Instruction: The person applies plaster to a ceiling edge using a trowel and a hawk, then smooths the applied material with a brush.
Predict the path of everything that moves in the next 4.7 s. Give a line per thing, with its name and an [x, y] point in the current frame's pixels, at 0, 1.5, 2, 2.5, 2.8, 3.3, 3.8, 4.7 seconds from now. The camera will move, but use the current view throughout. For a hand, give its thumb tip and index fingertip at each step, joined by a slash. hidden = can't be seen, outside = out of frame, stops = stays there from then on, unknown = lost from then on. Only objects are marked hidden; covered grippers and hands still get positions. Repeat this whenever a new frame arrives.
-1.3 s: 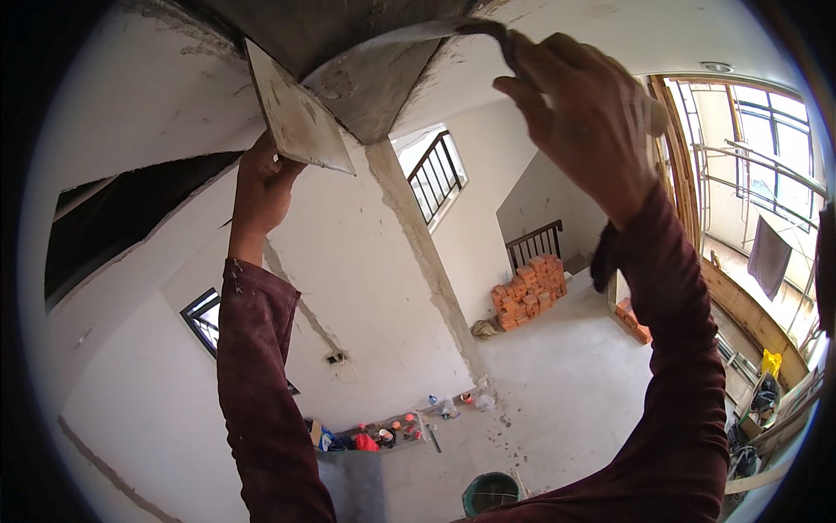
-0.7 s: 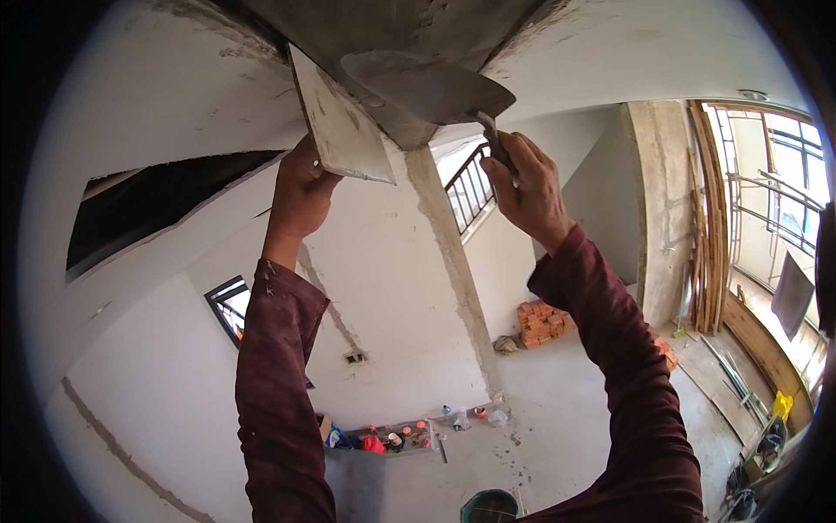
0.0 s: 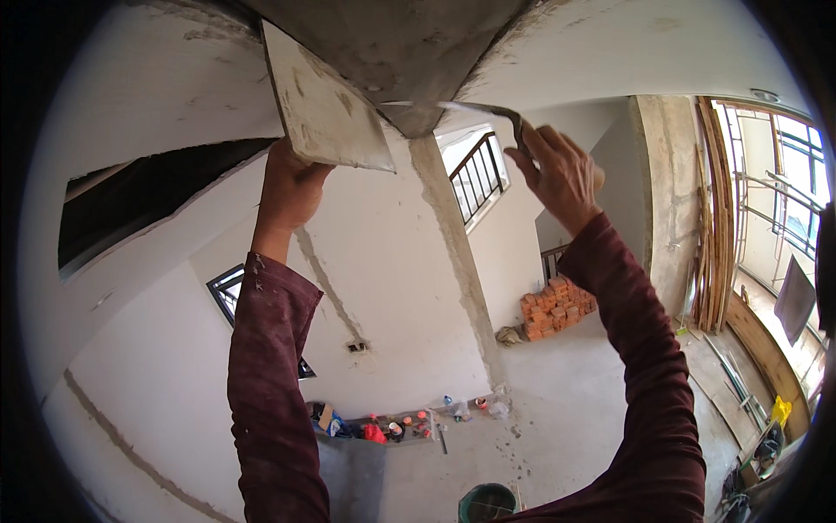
white rectangular plastering hawk: [323, 107] [355, 103] [347, 101] [303, 109] [282, 116] [273, 116] [276, 110] [286, 120]
pointed metal trowel: [473, 109] [469, 81] [506, 37] [431, 99] [414, 84] [410, 85] [407, 85] [439, 102]
left hand: [344, 151]/[340, 131] [357, 144]/[353, 118] [356, 142]/[352, 121] [329, 161]/[327, 138] [315, 165]/[329, 146] [311, 165]/[321, 143] [320, 161]/[321, 139] [318, 165]/[326, 146]
right hand: [514, 153]/[523, 126] [520, 116]/[524, 91] [565, 107]/[575, 85] [458, 153]/[466, 144] [446, 136]/[456, 125] [443, 136]/[454, 124] [436, 142]/[448, 131] [467, 159]/[476, 145]

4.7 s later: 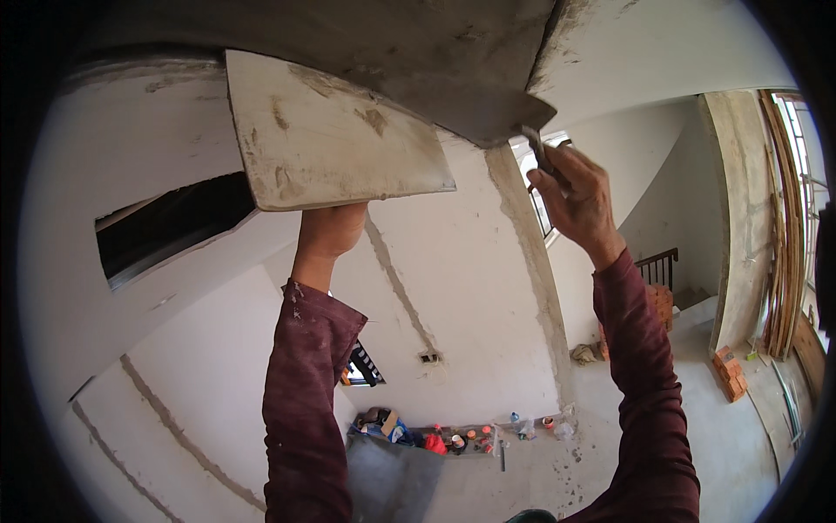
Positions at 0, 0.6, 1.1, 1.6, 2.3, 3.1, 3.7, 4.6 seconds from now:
white rectangular plastering hawk: [329, 137] [338, 136] [349, 132] [339, 124] [333, 124] [374, 115] [379, 117] [362, 127]
pointed metal trowel: [494, 110] [513, 117] [539, 80] [492, 108] [496, 110] [525, 62] [483, 43] [662, 311]
left hand: [368, 184]/[375, 163] [366, 187]/[375, 165] [379, 182]/[373, 158] [377, 180]/[372, 157] [375, 174]/[369, 152] [391, 163]/[392, 141] [396, 164]/[395, 136] [387, 172]/[378, 147]
right hand: [530, 173]/[540, 157] [544, 182]/[553, 156] [539, 163]/[551, 147] [533, 160]/[542, 148] [529, 160]/[539, 146] [603, 115]/[609, 77] [573, 133]/[585, 112] [669, 363]/[673, 358]

